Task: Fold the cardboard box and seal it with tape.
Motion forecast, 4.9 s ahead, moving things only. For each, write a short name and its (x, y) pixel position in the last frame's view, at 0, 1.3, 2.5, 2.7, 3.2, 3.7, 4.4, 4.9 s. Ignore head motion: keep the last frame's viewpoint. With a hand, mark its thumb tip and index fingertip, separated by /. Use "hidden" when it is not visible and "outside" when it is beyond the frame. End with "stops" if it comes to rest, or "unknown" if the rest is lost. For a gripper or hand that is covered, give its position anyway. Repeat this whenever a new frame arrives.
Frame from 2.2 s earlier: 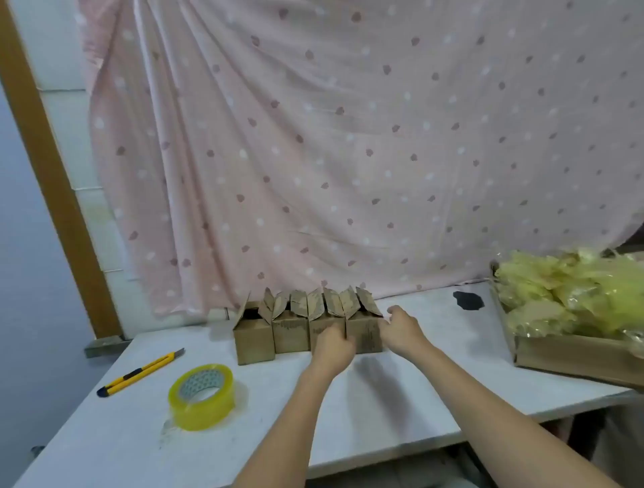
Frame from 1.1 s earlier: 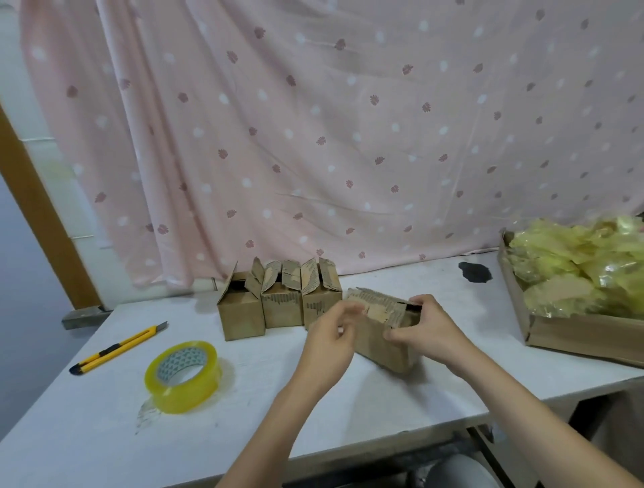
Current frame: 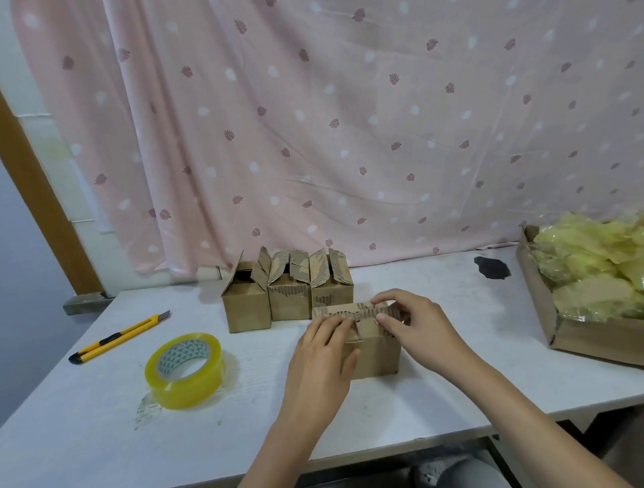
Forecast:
small brown cardboard box: (359, 339) (354, 338) (356, 330) (355, 329) (355, 332) (352, 337) (356, 343) (341, 353)
left hand: (357, 348)/(350, 319) (353, 341)/(352, 316) (350, 353)/(353, 325) (350, 369)/(355, 328) (348, 370)/(354, 329) (354, 353)/(354, 324) (339, 360)/(350, 322) (347, 357)/(347, 331)
right hand: (381, 312)/(372, 306) (363, 335)/(364, 325) (370, 350)/(366, 325) (370, 350)/(367, 328) (372, 337)/(366, 317) (360, 330)/(355, 302) (356, 360)/(367, 320) (347, 359)/(346, 312)

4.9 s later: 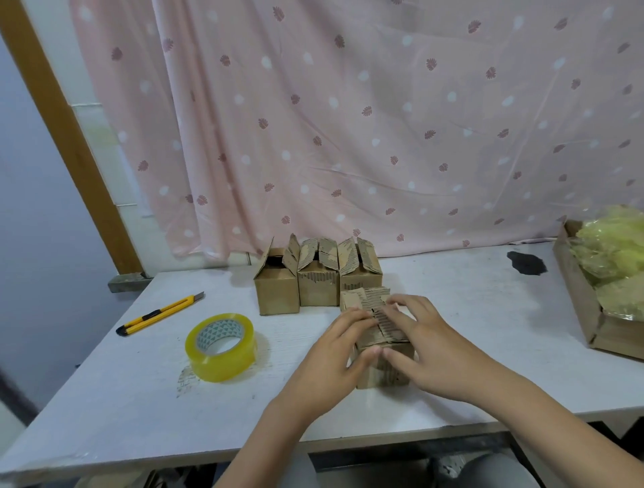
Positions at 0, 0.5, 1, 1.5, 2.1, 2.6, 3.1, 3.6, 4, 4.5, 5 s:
small brown cardboard box: (375, 336) (364, 338) (359, 338) (376, 336) stops
roll of yellowish packing tape: (221, 347) (221, 347) (230, 344) (282, 344) (291, 356) (296, 351) (308, 319) (312, 312) (294, 317) (294, 321) (299, 332)
left hand: (378, 343)/(377, 318) (255, 326)/(269, 303) (242, 353)/(234, 344) (300, 338)/(279, 346) (308, 334)/(283, 339) (321, 330)/(315, 303) (329, 319)/(322, 275) (327, 319)/(340, 273) (307, 314)/(330, 289) (301, 313)/(334, 293) (307, 316)/(350, 301)
right hand: (378, 344)/(377, 299) (365, 346)/(368, 300) (356, 319)/(358, 286) (287, 337)/(294, 310) (313, 320)/(308, 329) (334, 307)/(329, 312) (356, 293)/(354, 294) (376, 287)/(374, 288) (395, 285)/(395, 286) (403, 296)/(409, 295) (409, 304)/(413, 299)

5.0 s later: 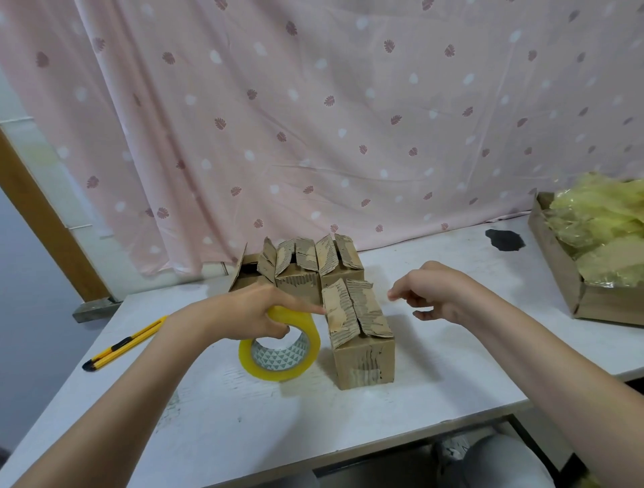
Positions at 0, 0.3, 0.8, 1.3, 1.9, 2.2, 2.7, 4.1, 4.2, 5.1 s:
small brown cardboard box: (359, 334) (359, 334) (361, 333) (355, 336) (344, 336) (342, 338) (312, 346) (320, 358) stops
roll of yellowish packing tape: (280, 344) (282, 348) (287, 355) (288, 357) (288, 352) (283, 349) (245, 361) (116, 411) (117, 410) (123, 408)
yellow utility knife: (126, 343) (126, 343) (126, 343) (126, 343) (126, 343) (126, 343) (126, 343) (126, 343) (126, 339) (136, 262)
left hand: (288, 324)/(331, 304) (291, 331)/(332, 314) (296, 337)/(332, 321) (297, 342)/(333, 321) (289, 346)/(311, 311) (273, 340)/(308, 310) (238, 349)/(277, 318) (129, 388)/(150, 350) (129, 387)/(150, 349) (143, 384)/(172, 332)
right hand: (393, 298)/(397, 292) (393, 310)/(398, 306) (379, 314)/(383, 324) (352, 316)/(353, 290) (327, 340)/(341, 327) (329, 340)/(344, 333) (293, 357)/(299, 320) (107, 348)/(105, 331) (111, 354)/(106, 338) (100, 250)/(127, 247)

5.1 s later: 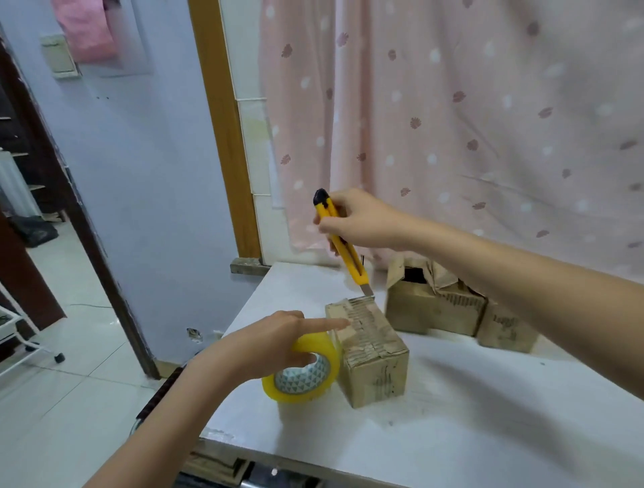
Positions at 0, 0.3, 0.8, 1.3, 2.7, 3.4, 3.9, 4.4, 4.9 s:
roll of yellowish packing tape: (302, 368) (320, 376) (418, 396) (447, 389) (415, 391) stops
yellow utility knife: (343, 242) (402, 276) (519, 257) (531, 325) (539, 319) (523, 363) (519, 364) (509, 362) (516, 375)
left hand: (317, 353)/(351, 315) (333, 352)/(379, 333) (429, 367)/(486, 359) (455, 367)/(517, 360) (471, 347)/(456, 343) (454, 350)/(449, 354) (455, 350)/(460, 356) (457, 352)/(459, 353) (452, 349)/(462, 357)
right hand: (320, 224)/(332, 226) (378, 253)/(389, 262) (551, 248)/(542, 256) (535, 331)/(503, 320) (531, 311)/(512, 281) (528, 352)/(541, 377) (522, 356)/(532, 375) (511, 357)/(524, 372) (518, 362)/(544, 373)

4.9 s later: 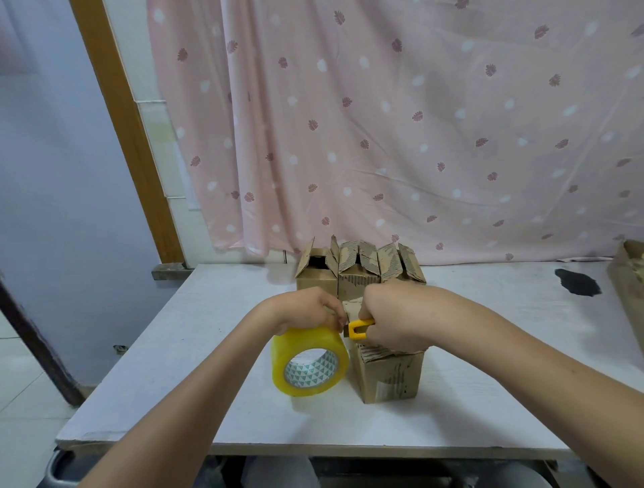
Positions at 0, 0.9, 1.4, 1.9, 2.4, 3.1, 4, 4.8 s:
small brown cardboard box: (385, 358) (385, 358) (385, 358) (382, 358) (380, 359) (383, 360) (396, 372) (396, 372)
roll of yellowish packing tape: (310, 361) (307, 363) (307, 363) (307, 364) (307, 368) (260, 361) (310, 344) (303, 332)
yellow utility knife: (361, 329) (440, 312) (449, 348) (494, 377) stops
left hand: (341, 321)/(347, 327) (344, 328)/(341, 328) (340, 327)/(340, 331) (339, 327)/(340, 330) (339, 330)/(338, 333) (296, 319)/(295, 324) (340, 296)/(335, 301) (325, 319)/(329, 294)
right hand: (374, 321)/(385, 325) (446, 321)/(447, 319) (443, 359)/(459, 353) (343, 329)/(373, 285) (344, 331)/(372, 296) (355, 337)/(375, 304) (341, 311)/(342, 316) (335, 313)/(339, 307)

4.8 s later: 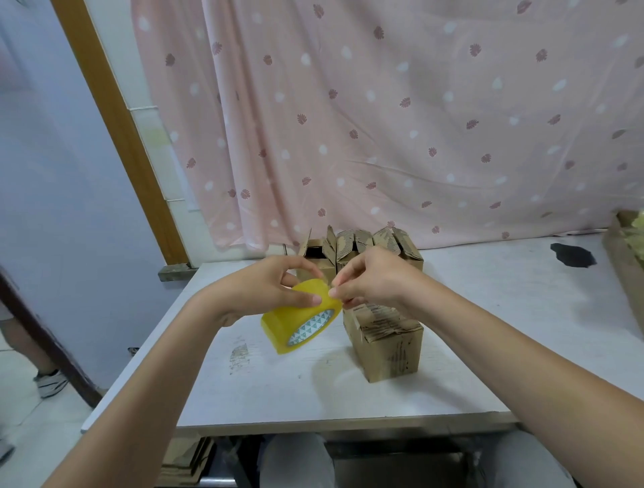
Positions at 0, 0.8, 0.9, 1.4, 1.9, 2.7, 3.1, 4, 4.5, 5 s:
roll of yellowish packing tape: (302, 316) (303, 324) (303, 322) (302, 319) (299, 315) (287, 316) (301, 322) (309, 325) (318, 337) (316, 341)
left hand: (322, 302)/(324, 278) (327, 300)/(322, 280) (327, 301)/(322, 285) (329, 299)/(328, 299) (332, 300)/(321, 299) (322, 305)/(303, 305) (312, 284)/(313, 295) (333, 288)/(302, 312) (348, 291)/(312, 308) (352, 304)/(308, 302)
right hand: (331, 296)/(335, 291) (334, 284)/(332, 296) (333, 283)/(331, 293) (334, 278)/(333, 287) (326, 288)/(333, 288) (334, 288)/(337, 288) (346, 286)/(348, 288) (395, 290)/(393, 293) (410, 299)/(411, 300) (410, 302)/(410, 303)

